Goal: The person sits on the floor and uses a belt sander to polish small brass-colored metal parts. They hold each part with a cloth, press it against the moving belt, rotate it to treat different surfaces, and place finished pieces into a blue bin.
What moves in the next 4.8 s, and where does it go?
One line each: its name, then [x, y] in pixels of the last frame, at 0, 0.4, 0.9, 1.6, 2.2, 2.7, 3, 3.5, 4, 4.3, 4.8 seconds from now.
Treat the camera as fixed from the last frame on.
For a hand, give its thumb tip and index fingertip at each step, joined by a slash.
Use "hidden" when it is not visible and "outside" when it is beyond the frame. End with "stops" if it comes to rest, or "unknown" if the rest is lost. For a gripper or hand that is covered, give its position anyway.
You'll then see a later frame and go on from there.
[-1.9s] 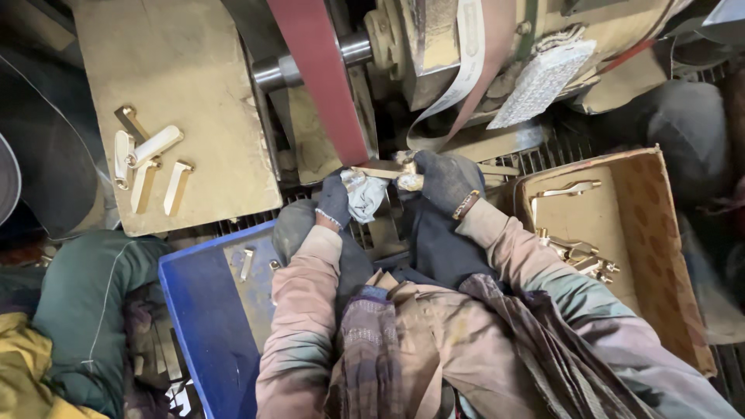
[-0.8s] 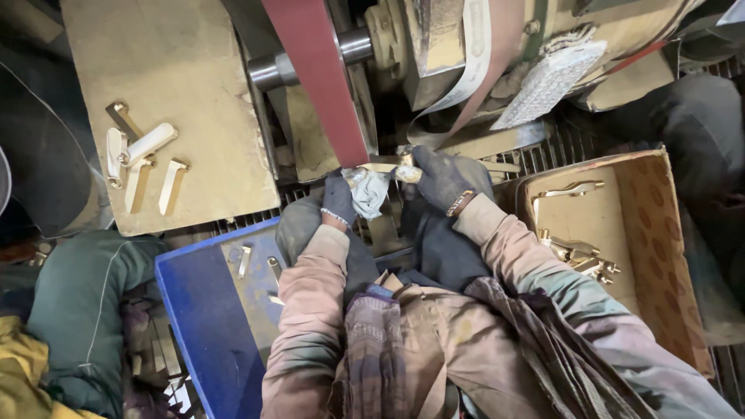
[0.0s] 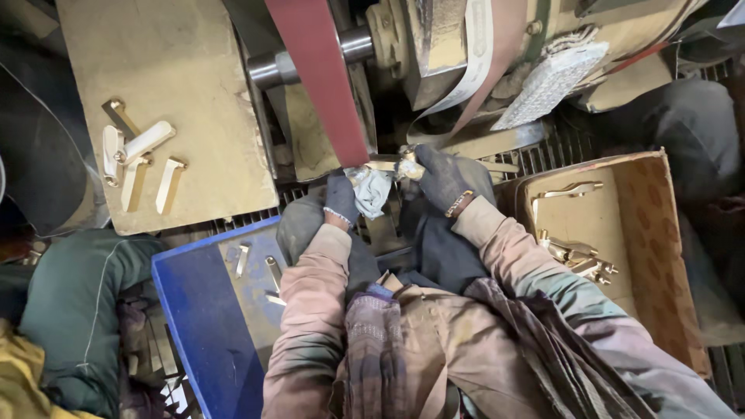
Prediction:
brass lever handle: [380, 165] [366, 168] [378, 164] [373, 164] [407, 223] [409, 224] [405, 225] [388, 218] [372, 191] stops
pale blue cloth: [370, 191] [359, 192] [370, 190] [366, 189] [376, 258] [375, 261] [372, 260] [371, 242] [357, 206] stops
left hand: [362, 171]/[367, 168] [338, 169]/[348, 166] [361, 170]/[365, 164] [349, 173]/[353, 163] [378, 245]/[378, 216] [378, 249]/[379, 219] [375, 247]/[374, 218] [373, 229]/[373, 207] [356, 183]/[359, 176] stops
right hand: [409, 165]/[406, 166] [386, 164]/[388, 161] [404, 162]/[404, 162] [406, 159]/[399, 163] [440, 214]/[430, 199] [437, 221]/[427, 201] [429, 226]/[423, 204] [398, 245]/[396, 223] [376, 223]/[378, 208] [372, 222]/[373, 208] [377, 220]/[372, 203]

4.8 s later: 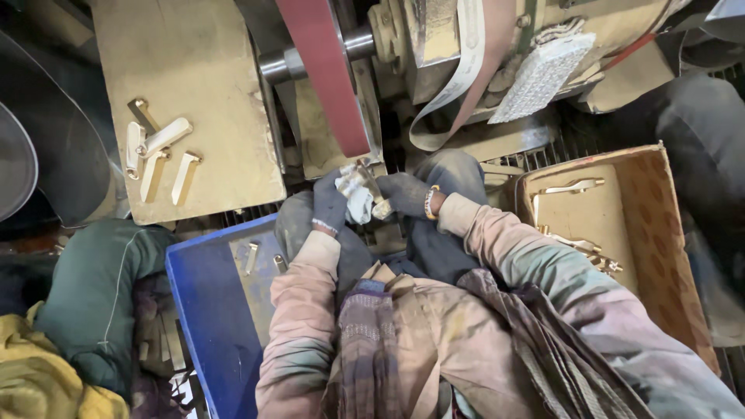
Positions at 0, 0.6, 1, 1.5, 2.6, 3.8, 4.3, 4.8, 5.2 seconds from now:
brass lever handle: [371, 186] [376, 204] [368, 195] [370, 191] [350, 167] [240, 268] [294, 317] [291, 313] hidden
pale blue cloth: [359, 200] [365, 226] [350, 225] [349, 225] [342, 197] [268, 306] [310, 333] [314, 334] [298, 317]
left hand: [357, 180]/[357, 170] [371, 217]/[368, 193] [347, 209]/[346, 183] [342, 207]/[344, 185] [319, 169]/[329, 171] [230, 303]/[238, 288] [295, 316]/[299, 307] [298, 308]/[303, 300] [274, 302]/[279, 292]
right hand: [376, 212]/[371, 196] [383, 207]/[376, 192] [378, 210]/[383, 188] [386, 201]/[384, 175] [379, 159]/[375, 152] [383, 203]/[374, 191] [370, 207]/[360, 192] stops

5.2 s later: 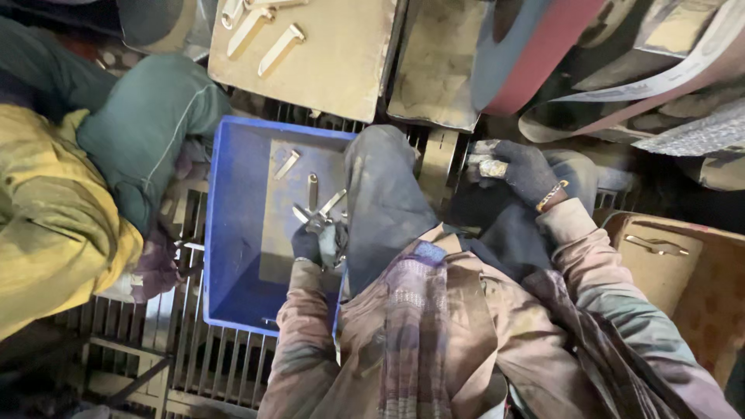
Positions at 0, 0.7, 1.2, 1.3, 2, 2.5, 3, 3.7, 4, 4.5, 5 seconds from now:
brass lever handle: [279, 49] [279, 49] [279, 49] [279, 49] [282, 47] [299, 97] [395, 186] [487, 210] [480, 198] [473, 130] [471, 128]
pale blue cloth: [329, 242] [334, 197] [359, 178] [348, 175] [273, 67] [296, 139] [357, 222] [442, 231] [437, 218] [432, 153] [435, 147]
left hand: [315, 218]/[322, 211] [338, 194]/[334, 174] [372, 180]/[360, 155] [357, 168]/[347, 146] [273, 71]/[268, 64] [284, 112]/[286, 107] [355, 206]/[372, 192] [431, 198]/[436, 178] [441, 197]/[446, 176] [438, 133]/[444, 119] [433, 119]/[440, 116]
right hand: [483, 166]/[475, 148] [488, 165]/[477, 151] [485, 163]/[476, 153] [484, 164]/[476, 153] [486, 169]/[479, 154] [479, 168]/[467, 157] [481, 206]/[479, 177] [524, 220]/[519, 194] [528, 202]/[510, 187] [515, 140]/[511, 132] [510, 133]/[506, 132]

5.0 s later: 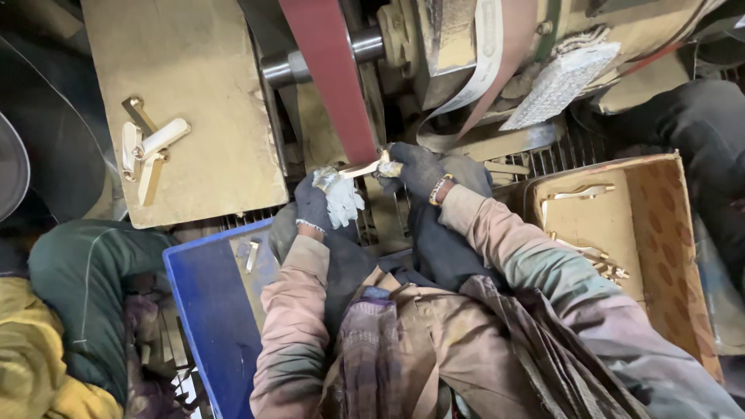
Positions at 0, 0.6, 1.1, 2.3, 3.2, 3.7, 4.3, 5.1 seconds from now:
brass lever handle: [360, 170] [359, 167] [395, 232] [396, 232] [402, 180] [388, 165] [368, 167] [365, 170]
pale blue cloth: [341, 198] [344, 195] [367, 263] [365, 257] [374, 202] [371, 193] [357, 191] [356, 194]
left hand: [326, 176]/[331, 170] [326, 176]/[334, 167] [356, 239]/[359, 231] [365, 248]/[362, 224] [362, 178]/[376, 171] [362, 172]/[367, 164] [346, 170]/[351, 163] [345, 169]/[350, 162]
right hand: [386, 166]/[383, 165] [382, 161]/[380, 162] [417, 215]/[407, 192] [415, 223]/[403, 203] [426, 192]/[427, 170] [411, 174]/[418, 155] [386, 170]/[394, 155] [388, 166]/[389, 158]

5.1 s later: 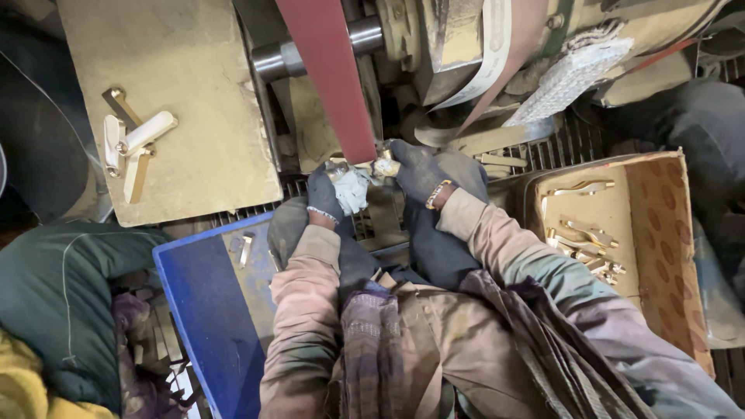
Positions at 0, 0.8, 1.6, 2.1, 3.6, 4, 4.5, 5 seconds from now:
brass lever handle: [360, 165] [365, 166] [370, 166] [379, 157] [412, 237] [414, 238] [410, 241] [397, 225]
pale blue cloth: [350, 190] [358, 189] [362, 189] [370, 185] [380, 274] [382, 275] [375, 274] [373, 247]
left hand: [340, 164]/[345, 157] [333, 162]/[345, 156] [336, 161]/[346, 153] [354, 167]/[359, 159] [352, 251]/[349, 235] [390, 266]/[383, 233] [368, 255]/[376, 233] [380, 236]/[380, 209]
right hand: [383, 161]/[384, 154] [389, 159]/[392, 160] [393, 158]/[393, 159] [406, 155]/[403, 152] [441, 240]/[432, 212] [443, 240]/[431, 210] [435, 242]/[431, 216] [405, 246]/[407, 223]

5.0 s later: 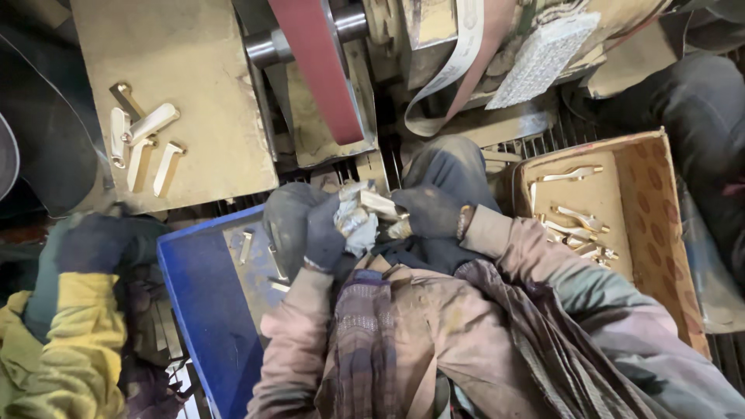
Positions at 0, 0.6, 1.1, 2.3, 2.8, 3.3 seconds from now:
brass lever handle: [382, 206] [367, 173] [365, 168] [363, 219] [356, 181] [353, 147]
pale blue cloth: [357, 226] [353, 186] [353, 183] [336, 253] [339, 216] [338, 178]
left hand: [364, 215]/[364, 189] [350, 167]/[351, 159] [350, 162]/[355, 156] [328, 225]/[324, 219] [328, 193]/[332, 181] [317, 147]/[326, 150]
right hand: [392, 228]/[393, 206] [367, 204]/[376, 184] [372, 192]/[371, 188] [384, 218]/[373, 194] [387, 177]/[379, 155] [376, 134]/[374, 130]

